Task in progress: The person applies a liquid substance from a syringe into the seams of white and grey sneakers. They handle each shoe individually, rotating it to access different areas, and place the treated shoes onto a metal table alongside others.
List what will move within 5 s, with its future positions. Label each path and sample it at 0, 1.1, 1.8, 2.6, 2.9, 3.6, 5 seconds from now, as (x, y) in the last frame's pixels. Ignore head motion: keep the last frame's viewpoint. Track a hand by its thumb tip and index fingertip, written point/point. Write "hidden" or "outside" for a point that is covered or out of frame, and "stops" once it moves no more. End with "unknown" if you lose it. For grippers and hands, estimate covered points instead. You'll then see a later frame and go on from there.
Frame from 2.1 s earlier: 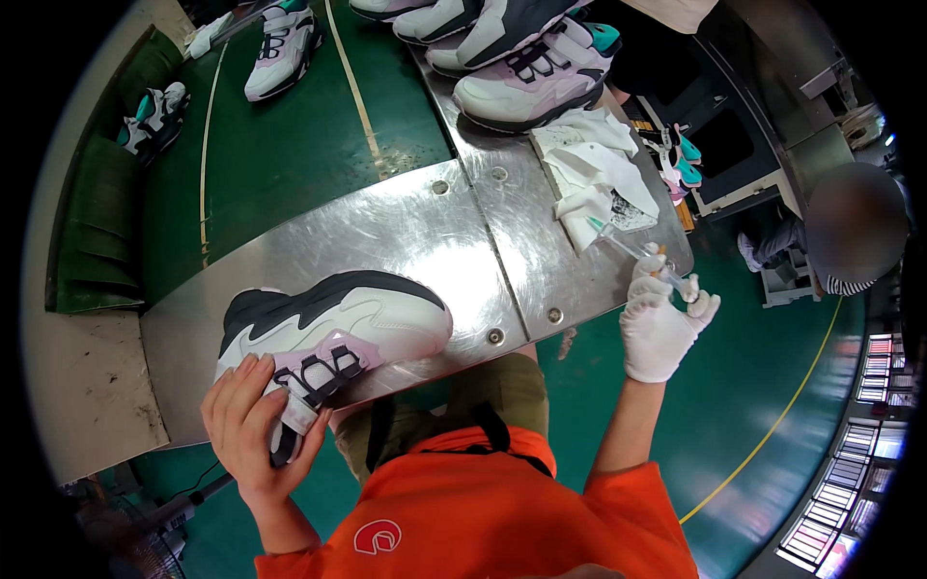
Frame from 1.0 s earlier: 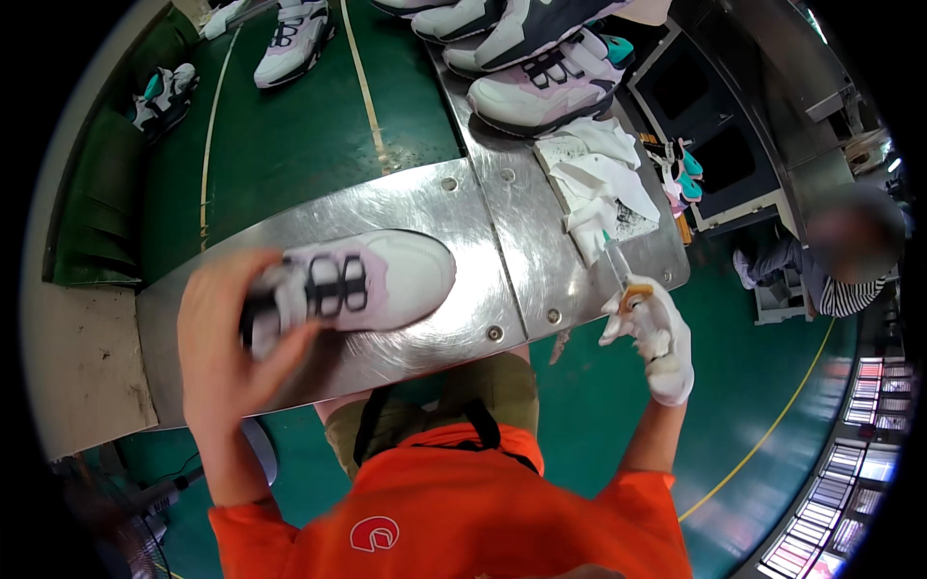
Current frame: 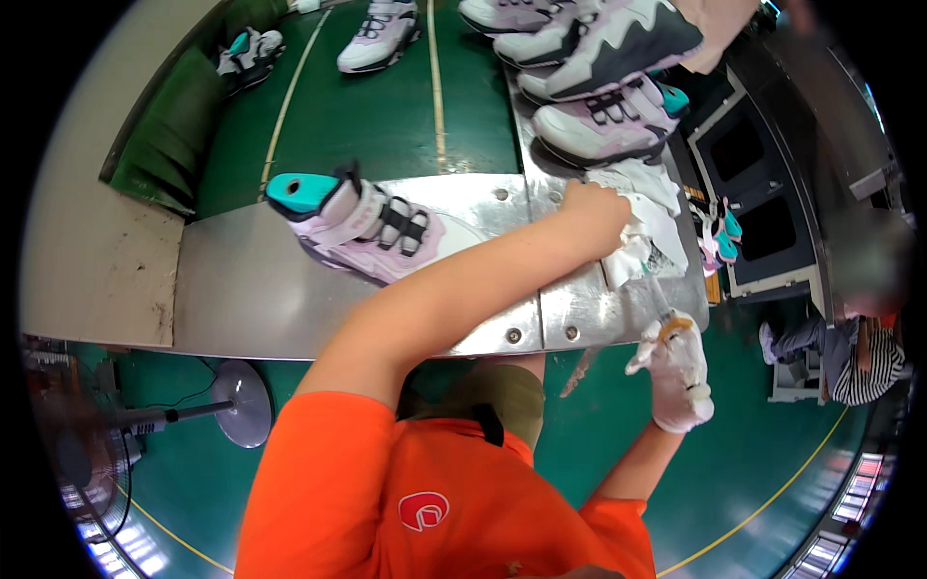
syringe with teal tip: (659, 300) (528, 282) (506, 295) (523, 315) (528, 315) (530, 333) (479, 310)
white, lilac and grey sneaker: (377, 232) (362, 294) (358, 294) (368, 299) (367, 313) (361, 314) (376, 251)
left hand: (612, 243)/(607, 227) (316, 339)/(312, 337) (320, 346)/(315, 342) (310, 348)/(316, 336) (316, 369)/(320, 350) (327, 384)/(328, 360) (332, 272)/(331, 208)
right hand: (699, 390)/(669, 310) (638, 321)/(561, 293) (625, 314)/(538, 299) (642, 343)/(555, 320) (653, 353)/(565, 327) (627, 433)/(554, 352) (473, 427)/(469, 337)

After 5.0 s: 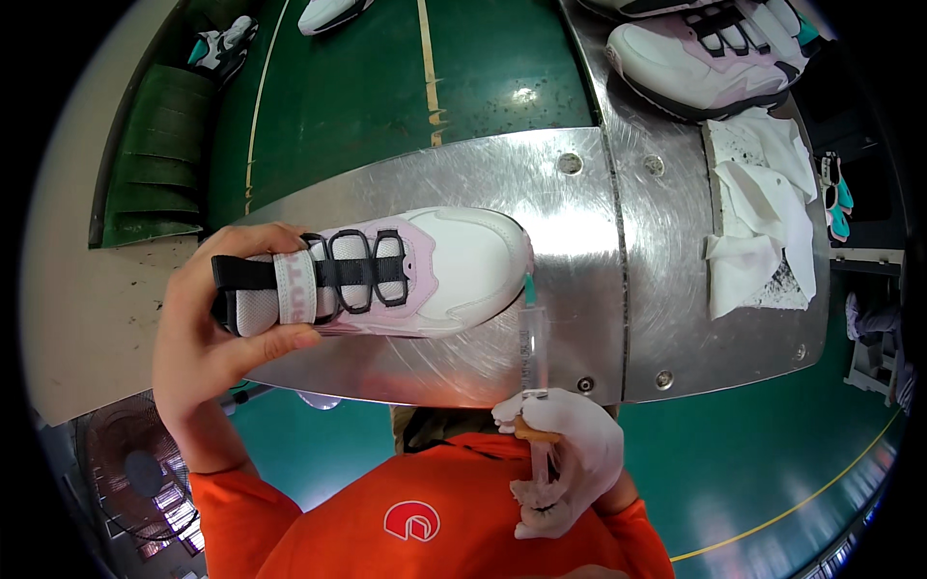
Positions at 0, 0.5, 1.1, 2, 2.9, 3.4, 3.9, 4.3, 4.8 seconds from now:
syringe with teal tip: (535, 355) (536, 351) (156, 377) (368, 225) (721, 285) (722, 316) (685, 303) (713, 253) (717, 255)
white, lilac and grey sneaker: (384, 275) (371, 277) (229, 414) (335, 284) (330, 20) outside stops
left hand: (313, 341)/(289, 252) (447, 261)/(481, 174) (141, 346)/(197, 176) (238, 206)/(272, 170) (219, 34)/(243, 29) outside unknown
right hand: (514, 507)/(513, 410) (521, 488)/(523, 390) outside/(243, 361) (435, 340)/(426, 228) (588, 378)/(690, 303) (601, 349)/(672, 309) (562, 350)/(684, 295) (627, 315)/(708, 239) (640, 309)/(724, 241)

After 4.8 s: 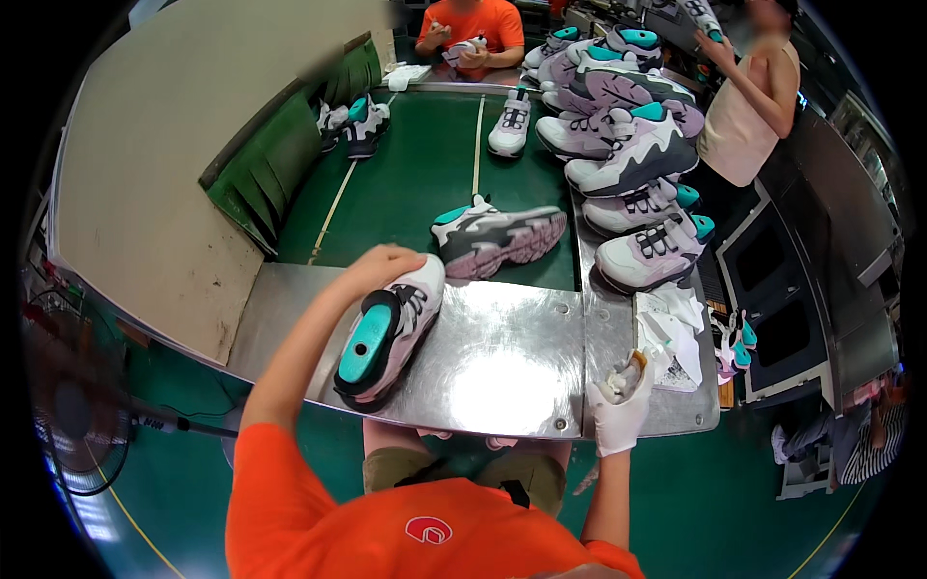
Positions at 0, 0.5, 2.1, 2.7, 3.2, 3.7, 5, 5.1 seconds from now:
syringe with teal tip: (634, 356) (640, 356) (638, 362) (632, 363) (636, 365) (645, 382) (549, 363) (549, 362)
white, lilac and grey sneaker: (391, 330) (408, 336) hidden hidden (400, 333) (435, 386) stops
white, lilac and grey sneaker: (500, 239) (500, 239) (703, 142) (711, 144) (704, 147) stops
left hand: (421, 262)/(417, 259) (453, 298)/(404, 269) (707, 168)/(723, 132) (709, 173)/(729, 123) (397, 357)/(398, 301) (398, 426)/(424, 424) (406, 409)/(422, 398) (407, 410)/(423, 397)
right hand: (591, 386)/(639, 351) (597, 389)/(642, 354) (569, 398)/(629, 362) (567, 397)/(628, 357) (593, 399)/(632, 357) (628, 445)/(644, 378) (651, 366)/(571, 359) (653, 367)/(571, 359)

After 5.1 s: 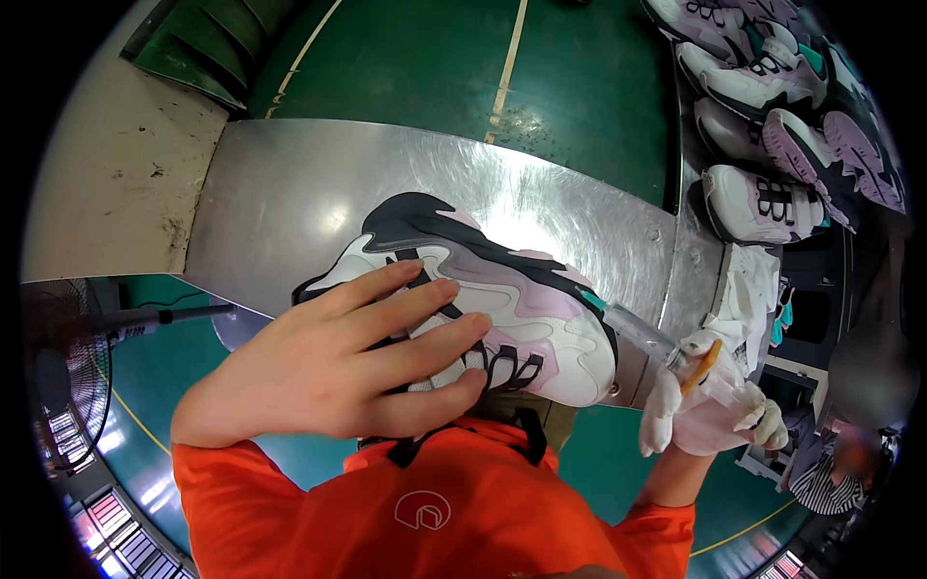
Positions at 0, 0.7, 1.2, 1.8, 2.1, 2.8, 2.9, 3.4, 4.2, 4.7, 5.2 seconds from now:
syringe with teal tip: (645, 336) (784, 333) (777, 330) (740, 372) (711, 386) (626, 347) (625, 346) (629, 354) (684, 305) (632, 182) (640, 183)
white, lilac and grey sneaker: (471, 304) (504, 275) (504, 275) (504, 275) (476, 273) (458, 304) (459, 304) (458, 303) (460, 303) (467, 299) (475, 292)
stained white wiping cloth: (746, 304) (747, 315) (709, 306) (744, 316) stops
left hand: (427, 380)/(457, 376) (750, 276)/(763, 273) (733, 263)/(757, 249) (746, 299)/(782, 278) (433, 332)/(505, 266) (407, 367)/(414, 343) (405, 365)/(416, 341) (404, 362)/(416, 341) (416, 364)/(425, 332) (423, 370)/(425, 330) (411, 352)/(434, 329)
right hand: (766, 409)/(677, 345) (805, 387)/(794, 343) (797, 380)/(781, 327) (716, 429)/(741, 366) (737, 476)/(726, 383) (734, 424)/(658, 351) (736, 420)/(657, 350) (730, 419)/(655, 363) (709, 398)/(694, 325) (554, 267)/(616, 176) (572, 282)/(617, 185)

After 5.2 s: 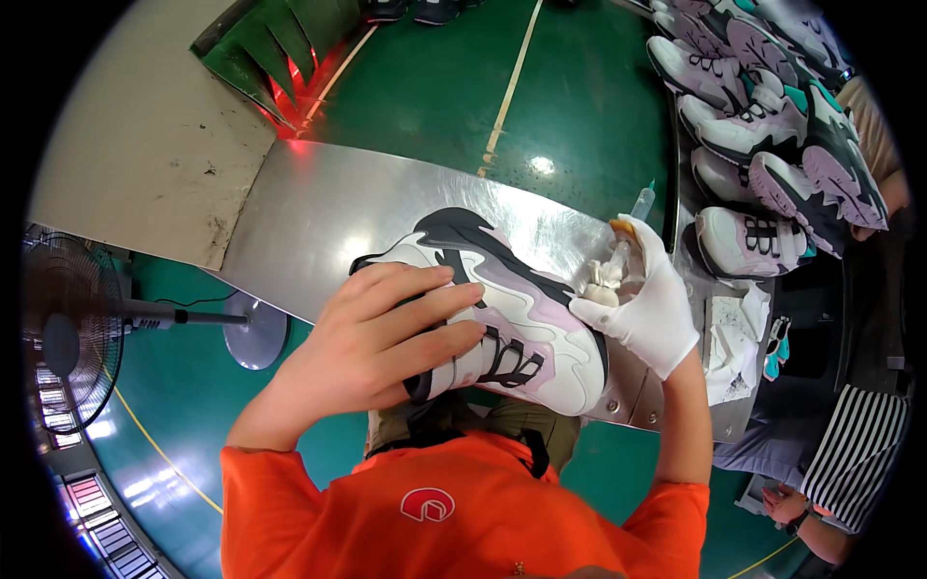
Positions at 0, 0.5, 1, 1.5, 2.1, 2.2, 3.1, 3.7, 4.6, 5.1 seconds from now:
syringe with teal tip: (633, 221) (733, 338) (694, 396) (642, 377) (634, 396) (634, 400) (630, 427) (616, 432) (571, 394) (604, 393)
white, lilac and grey sneaker: (490, 316) (489, 306) (485, 319) (481, 324) (473, 321) (470, 320) (452, 339) (460, 334) (484, 291) (457, 277)
left hand: (438, 353)/(460, 332) (423, 367)/(462, 338) (438, 364)/(464, 346) (434, 364)/(463, 345) (452, 375)/(461, 340) (452, 378)/(457, 341) (443, 415)/(454, 396) (446, 414)/(465, 390) (469, 352)/(510, 260) (612, 351)/(602, 322)
right hand: (574, 304)/(614, 224) (674, 400)/(727, 332) (729, 470)/(705, 395) (739, 473)/(663, 384) (706, 456)/(655, 405) (707, 460)/(654, 410) (658, 501)/(627, 434) (617, 556)/(606, 447) (518, 484)/(562, 416) (586, 464)/(601, 408)

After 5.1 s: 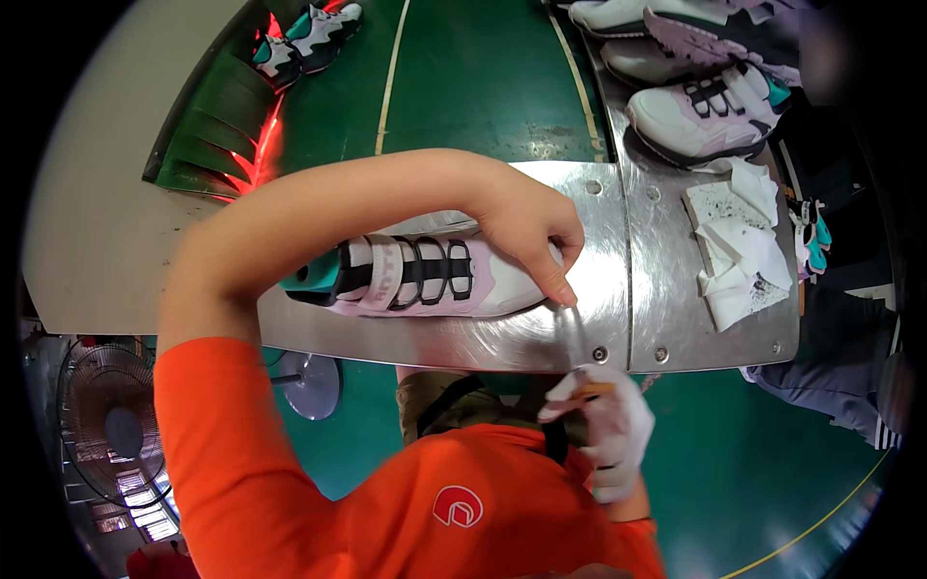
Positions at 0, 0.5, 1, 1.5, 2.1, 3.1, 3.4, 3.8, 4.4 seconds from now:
syringe with teal tip: (577, 347) (298, 174) (240, 225) (279, 229) (674, 273) (709, 312) (687, 293) (659, 238) (439, 106)
white, lilac and grey sneaker: (420, 275) (283, 252) (282, 267) (295, 271) (364, 77) outside (363, 32) (378, 259) (380, 263)
left hand: (563, 296)/(552, 269) (237, 112)/(313, 115) (196, 207)/(240, 188) (211, 219)/(255, 205) outside/(315, 19) outside outside (302, 157)/(341, 125) (312, 163)/(358, 132)
right hand: (576, 434)/(576, 365) (388, 349)/(356, 188) (272, 285)/(267, 221) (307, 275)/(299, 220) (579, 338)/(656, 274) (678, 301)/(677, 306) (605, 327)/(662, 292) (590, 355)/(660, 252) (384, 309)/(454, 119)

